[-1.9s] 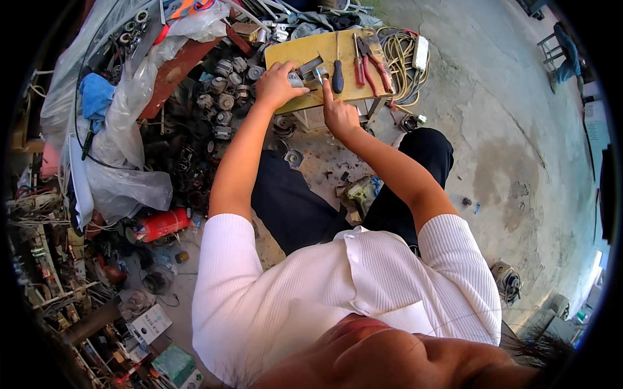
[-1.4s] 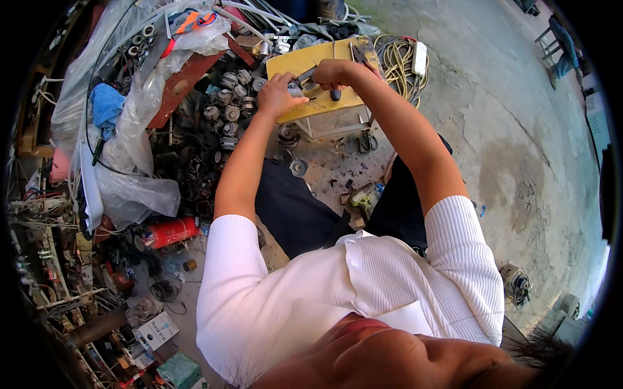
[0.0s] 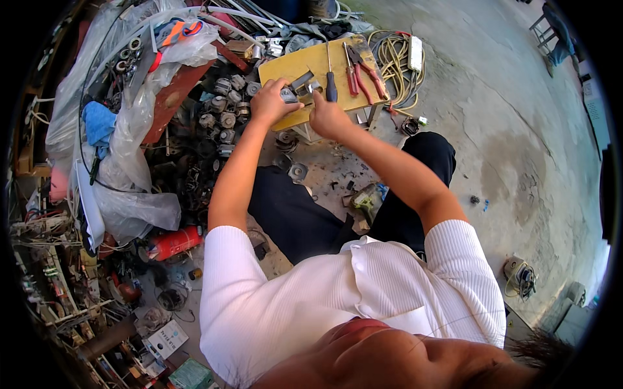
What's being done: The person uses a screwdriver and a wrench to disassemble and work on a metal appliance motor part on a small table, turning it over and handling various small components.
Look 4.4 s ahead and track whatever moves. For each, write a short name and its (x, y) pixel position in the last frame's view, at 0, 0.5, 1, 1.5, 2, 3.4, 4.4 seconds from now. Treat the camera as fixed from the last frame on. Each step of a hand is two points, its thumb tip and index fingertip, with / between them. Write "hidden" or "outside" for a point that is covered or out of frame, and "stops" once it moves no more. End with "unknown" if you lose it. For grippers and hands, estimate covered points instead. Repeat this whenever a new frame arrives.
grey metal motor: (289, 95) (289, 95) (291, 94) (288, 96) (291, 96) (305, 79) (296, 72)
dark metal mounting bracket: (303, 81) (303, 81) (306, 80) (302, 83) (304, 81) (310, 54) (294, 48)
ratchet wrench with black handle: (314, 89) (315, 91) (317, 89) (315, 93) (318, 89) (330, 49) (308, 52)
left hand: (299, 106)/(286, 87) (299, 105)/(287, 85) (301, 105)/(288, 86) (299, 107)/(287, 86) (300, 108)/(289, 87) (320, 79)/(298, 65) (313, 67)/(285, 58)
right hand: (311, 110)/(314, 94) (315, 114)/(319, 92) (309, 115)/(311, 100) (318, 116)/(321, 94) (316, 111)/(318, 99) (346, 65)/(340, 47) (316, 67)/(316, 48)

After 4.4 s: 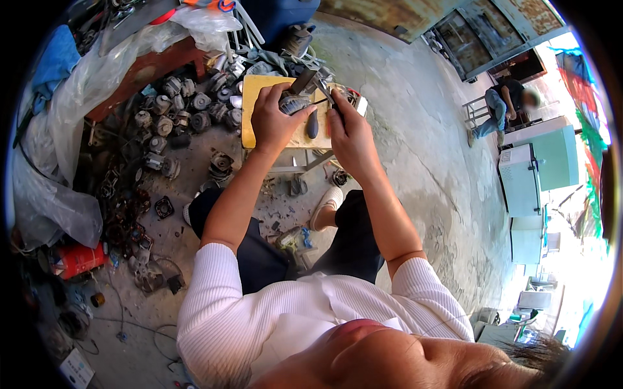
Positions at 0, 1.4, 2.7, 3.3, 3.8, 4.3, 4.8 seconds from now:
grey metal motor: (294, 105) (299, 108) (283, 113) (281, 115) (269, 115) (276, 117) (281, 122)
dark metal mounting bracket: (304, 82) (313, 86) (299, 90) (296, 93) (285, 92) (293, 93) (298, 101)
ratchet wrench with black handle: (328, 94) (328, 110) (326, 113) (318, 115) (354, 96) (335, 101) (322, 97)
left hand: (311, 107)/(290, 87) (316, 113)/(297, 93) (302, 120)/(285, 96) (299, 122)/(283, 99) (288, 120)/(268, 98) (296, 121)/(276, 103) (296, 129)/(282, 107)
right hand: (333, 112)/(334, 94) (323, 104)/(318, 106) (341, 136)/(334, 109) (322, 135)/(322, 133) (348, 113)/(351, 109) (328, 116)/(335, 111) (312, 110)/(313, 104)

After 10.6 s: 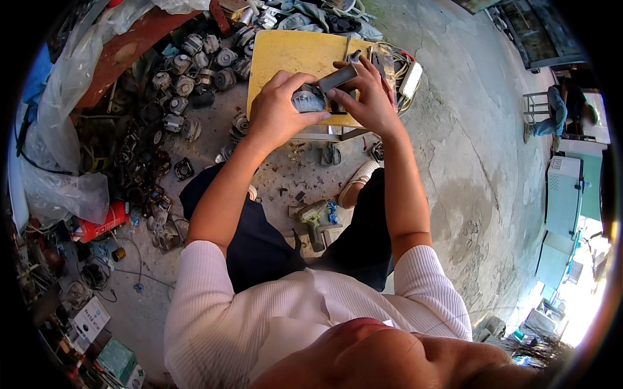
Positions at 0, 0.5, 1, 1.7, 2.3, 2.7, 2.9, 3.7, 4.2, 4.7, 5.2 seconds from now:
grey metal motor: (308, 101) (308, 101) (306, 100) (306, 101) (306, 101) (306, 101) (305, 100) (291, 102) (264, 92) (231, 81) (198, 72)
dark metal mounting bracket: (337, 79) (337, 78) (335, 77) (335, 77) (335, 78) (335, 79) (335, 79) (322, 89) (345, 121) (302, 203) hidden
left hand: (321, 115)/(312, 81) (322, 114)/(313, 82) (319, 113)/(310, 81) (319, 113)/(311, 81) (320, 113)/(311, 81) (320, 114)/(311, 82) (319, 112)/(309, 80) (304, 114)/(299, 79) (265, 89)/(245, 43) (222, 50)/(193, 26) (210, 56)/(181, 41)
right hand: (333, 95)/(334, 89) (332, 95)/(332, 88) (330, 96)/(330, 86) (329, 94)/(331, 87) (330, 94)/(328, 86) (331, 94)/(329, 86) (343, 81)/(343, 74) (342, 95)/(341, 108) (371, 122)/(352, 132) (304, 211)/(308, 207) (284, 190)/(279, 191)

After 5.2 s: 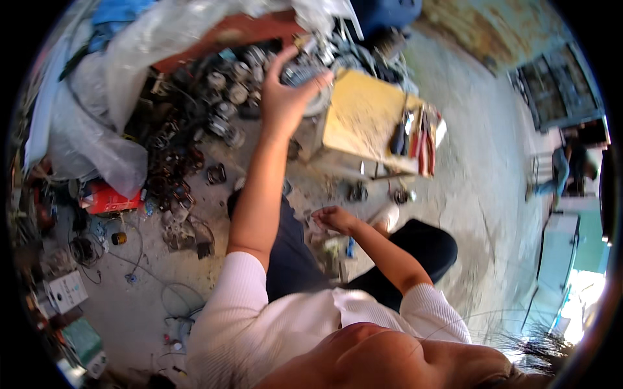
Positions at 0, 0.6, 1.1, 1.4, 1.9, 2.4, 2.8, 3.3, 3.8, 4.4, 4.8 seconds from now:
grey metal motor: (307, 86) (311, 79) (322, 81) (350, 91) (388, 131) (400, 131) (417, 114) (361, 100) (370, 116) (360, 103) (360, 101)
left hand: (326, 77)/(296, 51) (328, 71)/(301, 54) (342, 75)/(308, 50) (371, 110)/(345, 54) (384, 145)/(412, 113) (396, 140)/(423, 106) (385, 107)/(382, 103) (345, 79)/(360, 91) (360, 90)/(369, 101) (337, 74)/(361, 91) (344, 76)/(361, 88)
right hand: (318, 215)/(312, 215) outside (378, 57)/(370, 55) (400, 118)/(394, 116) (391, 148)/(390, 122) (401, 143)/(400, 126) (425, 128)/(412, 115) (424, 114)/(413, 109) (398, 128)/(406, 134) (400, 126)/(409, 131) (413, 123)/(419, 125)

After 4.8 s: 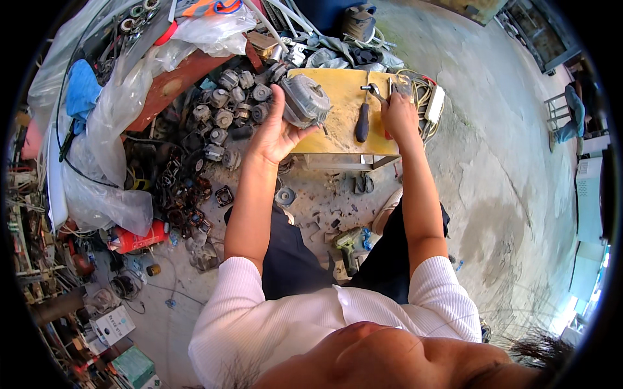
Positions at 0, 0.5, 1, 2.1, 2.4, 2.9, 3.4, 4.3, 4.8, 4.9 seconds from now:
grey metal motor: (303, 101) (291, 92) (290, 91) (318, 119) (317, 124) (317, 122) (318, 117) (324, 128) stops
ratchet wrench with black handle: (381, 99) (360, 81) (342, 94) (355, 135) (350, 133) (343, 134) (340, 120) (346, 104) stops
left hand: (272, 86)/(304, 87) (310, 99)/(277, 71) (314, 102)/(276, 70) (333, 130)/(311, 97) (321, 114)/(305, 100) (311, 102)/(312, 100) (310, 94)/(309, 94) (331, 152)/(316, 99) (338, 145)/(315, 106) (337, 143)/(315, 106)
right hand: (384, 101)/(393, 102) (367, 94)/(360, 78) (347, 108)/(342, 88) (356, 145)/(350, 142) (351, 143)/(346, 143) (345, 146)/(341, 138) (340, 131)/(334, 134) (344, 104)/(341, 105) stops

